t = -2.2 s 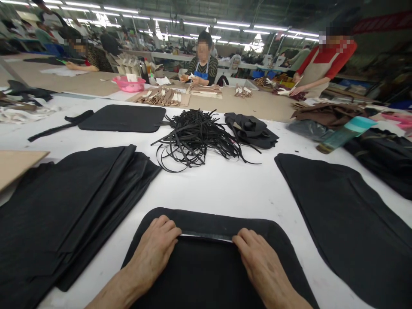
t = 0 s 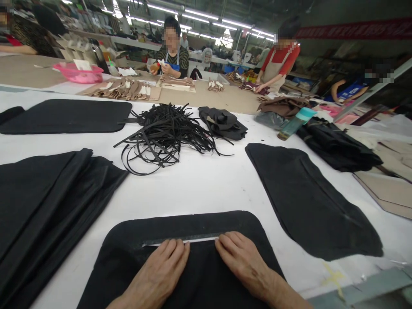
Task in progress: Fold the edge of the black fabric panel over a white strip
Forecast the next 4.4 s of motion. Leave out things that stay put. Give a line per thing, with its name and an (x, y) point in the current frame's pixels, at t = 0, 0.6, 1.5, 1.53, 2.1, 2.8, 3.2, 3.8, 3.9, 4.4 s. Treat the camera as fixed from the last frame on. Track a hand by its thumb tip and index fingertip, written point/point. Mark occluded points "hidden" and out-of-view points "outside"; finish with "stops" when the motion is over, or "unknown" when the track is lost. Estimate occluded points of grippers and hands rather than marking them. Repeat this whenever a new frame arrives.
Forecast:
black fabric panel with a slit: (190, 275) (195, 270) (187, 274) (187, 274) (181, 272) (183, 270) (181, 269) stops
left hand: (172, 262)/(190, 246) (138, 269)/(165, 254) (111, 273)/(138, 254) (110, 271)/(137, 254) (135, 249)/(152, 240) (143, 240)/(150, 242) (142, 236)/(151, 237) (144, 233)/(148, 240) (145, 233)/(149, 239) (146, 229)/(149, 234)
right hand: (224, 250)/(214, 245) (249, 249)/(237, 241) (251, 252)/(240, 237) (250, 251)/(241, 236) (169, 244)/(163, 246) (166, 238)/(164, 244) (186, 233)/(184, 239) (203, 224)/(201, 233) stops

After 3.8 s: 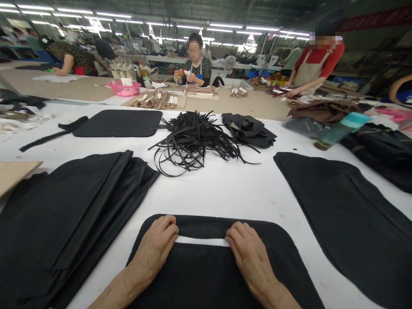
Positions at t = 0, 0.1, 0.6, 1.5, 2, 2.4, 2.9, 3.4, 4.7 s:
black fabric panel with a slit: (206, 273) (207, 273) (208, 273) (212, 272) (214, 274) (213, 273) (215, 273) (217, 270) (217, 266)
left hand: (176, 232)/(178, 239) (176, 232)/(178, 238) (177, 228)/(178, 233) (182, 252)/(194, 236) (195, 247)/(218, 234) (163, 244)/(179, 234) (208, 250)/(220, 237) (211, 254)/(221, 238) (231, 243)/(263, 239)
right hand: (231, 233)/(229, 243) (231, 233)/(229, 243) (232, 232)/(230, 240) (233, 231)/(231, 238) (232, 231)/(230, 237) (232, 231)/(230, 238) (233, 233)/(229, 238) (252, 239)/(252, 245) (270, 242)/(272, 239)

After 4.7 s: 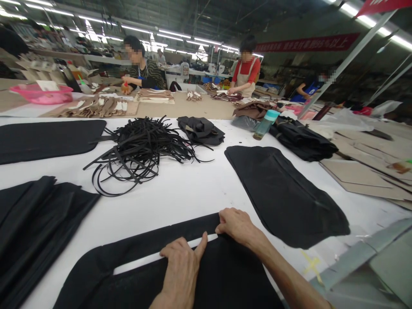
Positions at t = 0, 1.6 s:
black fabric panel with a slit: (171, 280) (158, 290)
left hand: (185, 247)/(212, 231) (123, 308)/(131, 280)
right hand: (221, 231)/(223, 228) (121, 262)/(121, 264)

